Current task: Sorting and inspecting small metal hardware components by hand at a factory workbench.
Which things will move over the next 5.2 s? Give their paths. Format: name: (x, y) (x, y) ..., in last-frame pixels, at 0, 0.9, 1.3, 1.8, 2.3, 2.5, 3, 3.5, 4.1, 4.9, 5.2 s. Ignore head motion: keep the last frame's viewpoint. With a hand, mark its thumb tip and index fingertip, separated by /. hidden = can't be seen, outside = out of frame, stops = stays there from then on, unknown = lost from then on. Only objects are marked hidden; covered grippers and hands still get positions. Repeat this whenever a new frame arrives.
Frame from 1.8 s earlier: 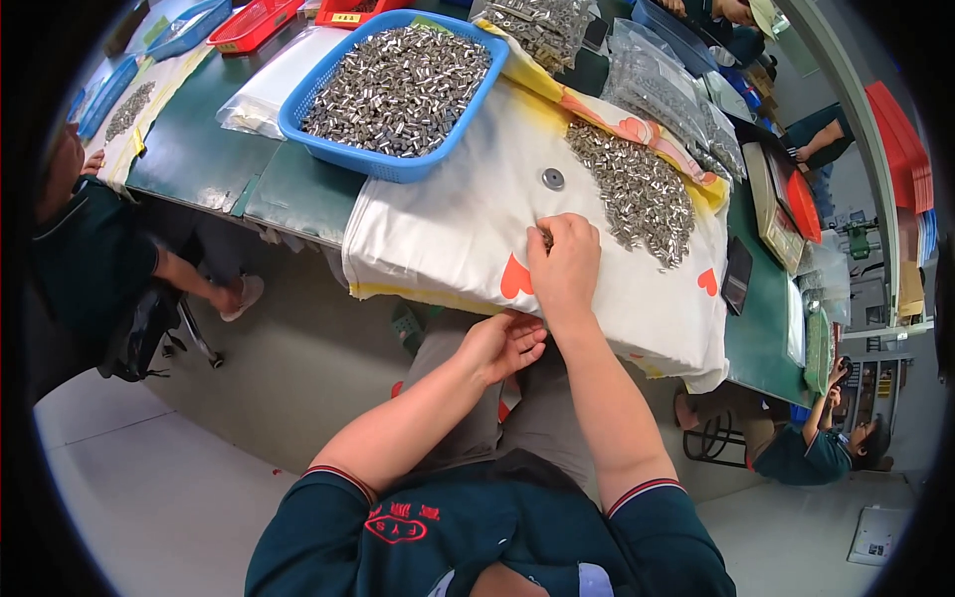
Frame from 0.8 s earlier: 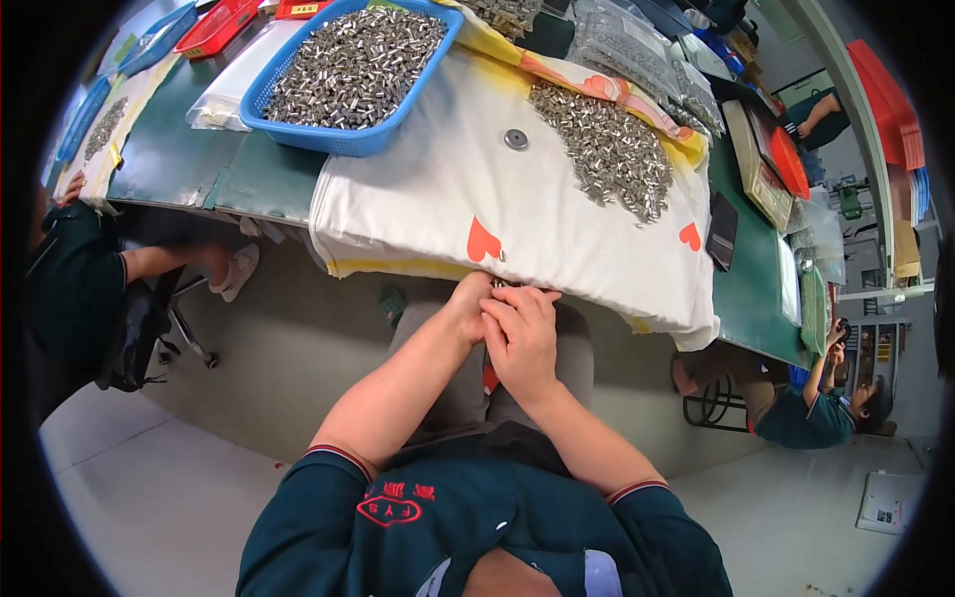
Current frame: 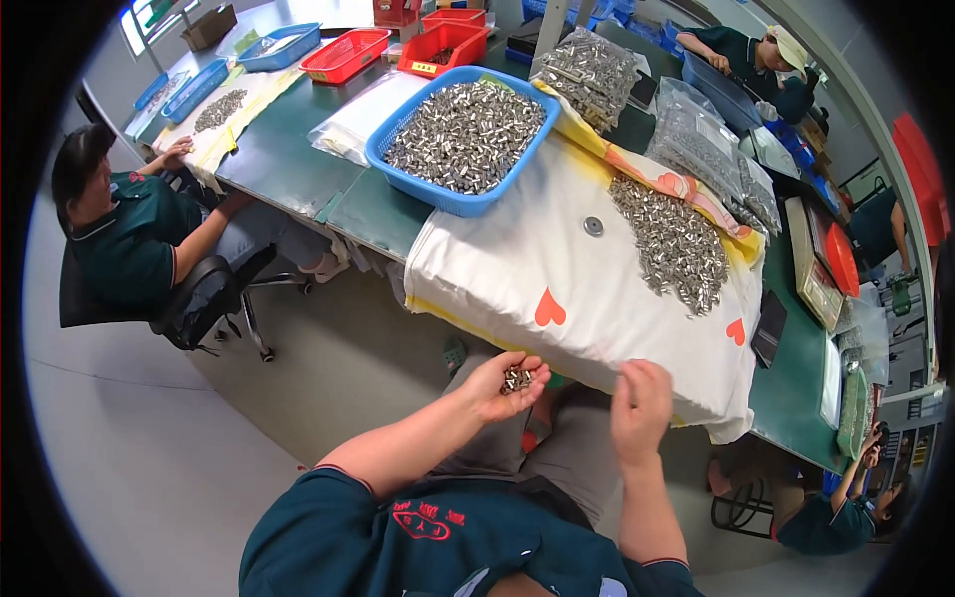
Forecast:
round metal ring gauge: (592, 225) (592, 225) (592, 225) (587, 225) (588, 226) (589, 226) (589, 225) (585, 228) (612, 234) stops
small metal sleeve: hidden hidden hidden hidden hidden hidden hidden hidden (623, 227) (623, 239) (613, 251)
left hand: (519, 351)/(535, 358) (481, 160)/(486, 148) (582, 235)/(600, 220) (582, 233)/(592, 218) (586, 234)/(596, 218) (587, 235)/(596, 217) (588, 234)/(597, 219) (588, 218)/(591, 212) (605, 231)/(613, 220) (613, 242)/(620, 235) (613, 234)/(618, 231)
right hand: (624, 380)/(627, 365) (666, 360)/(670, 347) (651, 354)/(654, 343) (747, 317)/(775, 325) (747, 318)/(776, 323) (752, 316)/(781, 322) (759, 314)/(792, 315) (642, 283)/(640, 281) (625, 234)/(623, 228) (623, 245)/(624, 236) (642, 259)/(642, 256)

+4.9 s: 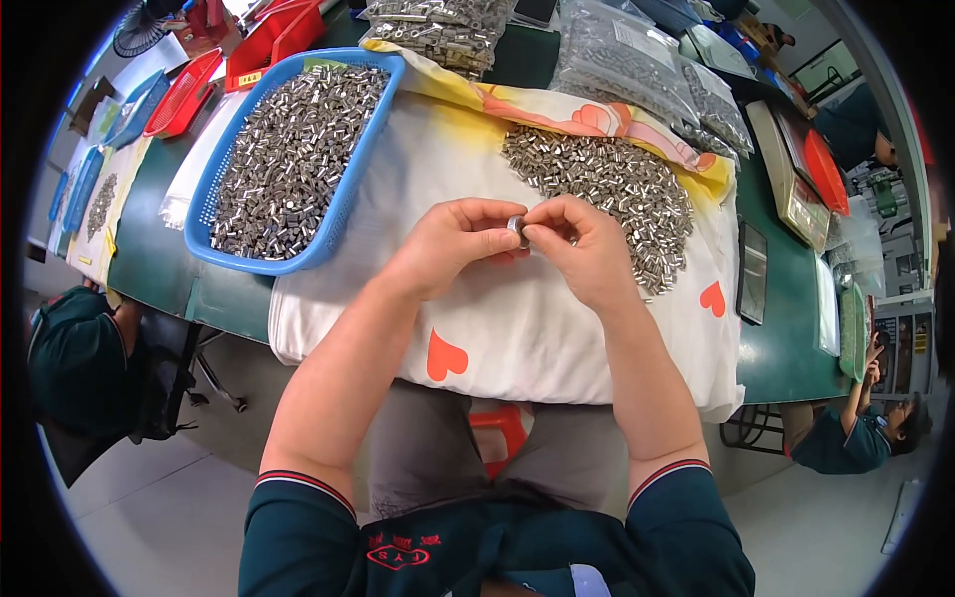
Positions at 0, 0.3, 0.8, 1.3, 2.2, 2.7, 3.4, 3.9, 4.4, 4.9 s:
small metal sleeve: (524, 230) (513, 255) (496, 297) stops
small metal sleeve: hidden hidden hidden hidden hidden hidden (527, 234) (481, 299) stops
left hand: (514, 234)/(525, 215) (509, 223)/(520, 210) (516, 255)/(524, 230) (513, 244)/(523, 220) (513, 245)/(519, 225) (513, 239)/(521, 217) (515, 247)/(519, 222) (516, 246)/(521, 223) (513, 241)/(521, 219) (516, 248)/(519, 226)
right hand: (529, 233)/(528, 219) (565, 237)/(564, 231) (551, 234)/(551, 226) (536, 244)/(534, 235) (567, 215)/(564, 204) (554, 227)/(552, 220) (542, 241)/(539, 233) (547, 243)/(553, 238) (538, 241)/(537, 231) (546, 238)/(544, 230)

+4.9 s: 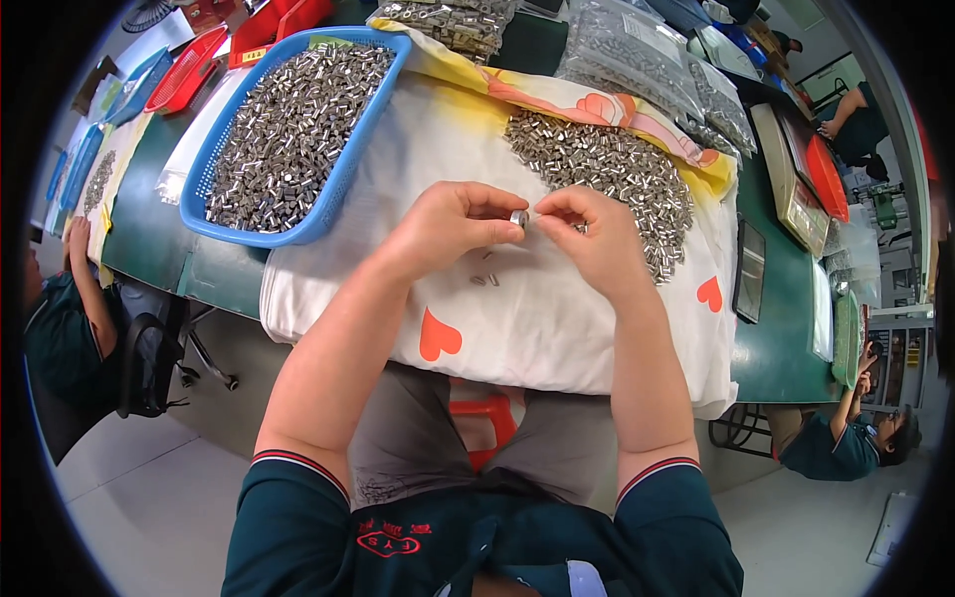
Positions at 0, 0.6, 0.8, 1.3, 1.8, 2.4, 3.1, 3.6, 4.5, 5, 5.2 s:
right hand: (546, 222)/(544, 215) (544, 220)/(541, 213) (540, 226)/(536, 216) (546, 224)/(544, 216) (567, 245)/(564, 241) (536, 218)/(534, 213) (538, 226)/(536, 215) (560, 233)/(561, 230) (534, 227)/(535, 222) (568, 217)/(570, 208) (572, 231)/(572, 224)

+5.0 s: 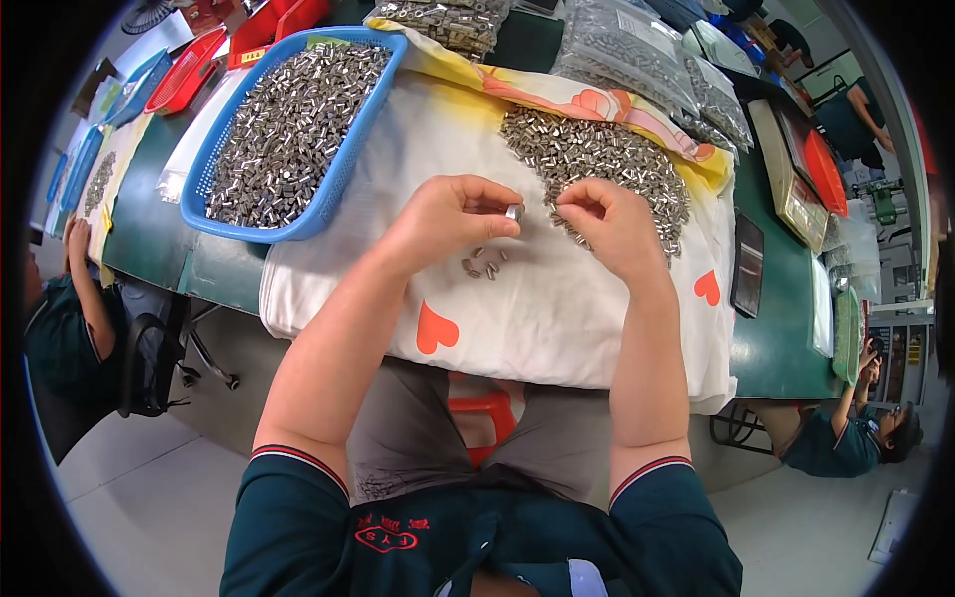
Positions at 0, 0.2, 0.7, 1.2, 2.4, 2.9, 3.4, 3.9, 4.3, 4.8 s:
left hand: (510, 226)/(515, 206) (510, 224)/(515, 204) (515, 220)/(520, 197) (514, 216)/(519, 196) (516, 224)/(520, 205) (512, 214)/(518, 194) (510, 209)/(517, 191) (515, 219)/(518, 198) (520, 232)/(526, 213) (507, 204)/(511, 188)
right hand: (562, 211)/(564, 203) (566, 226)/(566, 219) (541, 219)/(538, 212) (537, 220)/(536, 211) (555, 213)/(554, 210) (537, 209)/(536, 201) (529, 215)/(528, 206) (529, 217)/(528, 208) (549, 202)/(549, 194) (537, 202)/(535, 197)

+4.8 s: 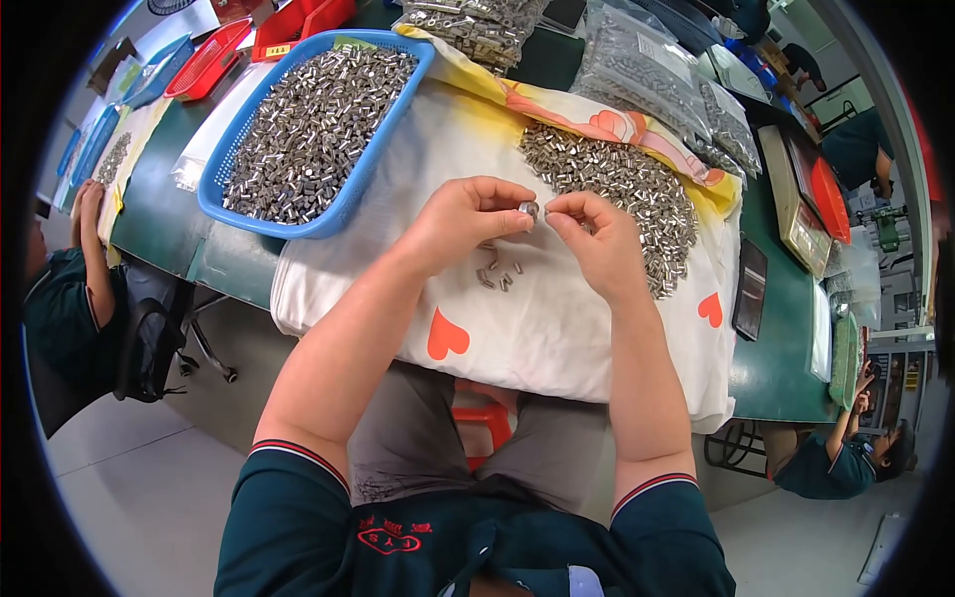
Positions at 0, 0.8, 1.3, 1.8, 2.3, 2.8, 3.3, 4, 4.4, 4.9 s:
right hand: (553, 218)/(551, 213) (544, 231)/(545, 224) (582, 219)/(582, 210) (559, 222)/(559, 216) (542, 231)/(541, 220) (568, 213)/(571, 205) (563, 211)/(565, 206) (538, 226)/(536, 215) (543, 233)/(542, 222) (577, 229)/(580, 225)

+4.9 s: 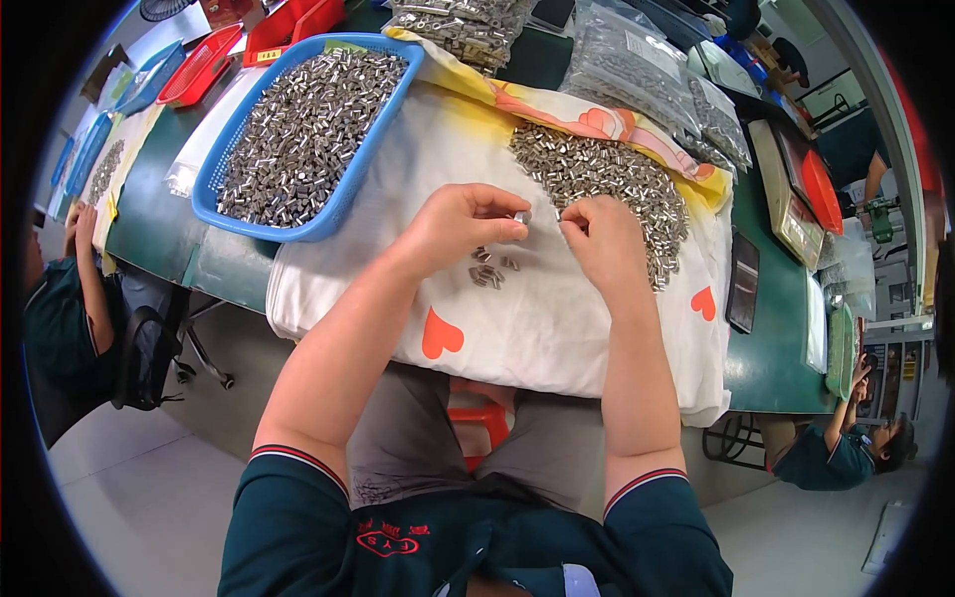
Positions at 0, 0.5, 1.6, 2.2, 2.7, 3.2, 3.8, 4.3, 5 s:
left hand: (519, 228)/(523, 210) (518, 228)/(523, 210) (514, 221)/(517, 202) (514, 227)/(517, 208) (515, 226)/(520, 205) (519, 205)/(528, 196) (514, 201)/(527, 187) (524, 205)/(537, 192) (522, 226)/(528, 204)
right hand: (568, 226)/(571, 222) (558, 219)/(562, 217) (534, 227)/(533, 216) (562, 214)/(562, 203) (564, 229)/(562, 228) (561, 234)/(559, 233) (545, 221)/(548, 211) (549, 221)/(549, 213) (541, 230)/(541, 220)

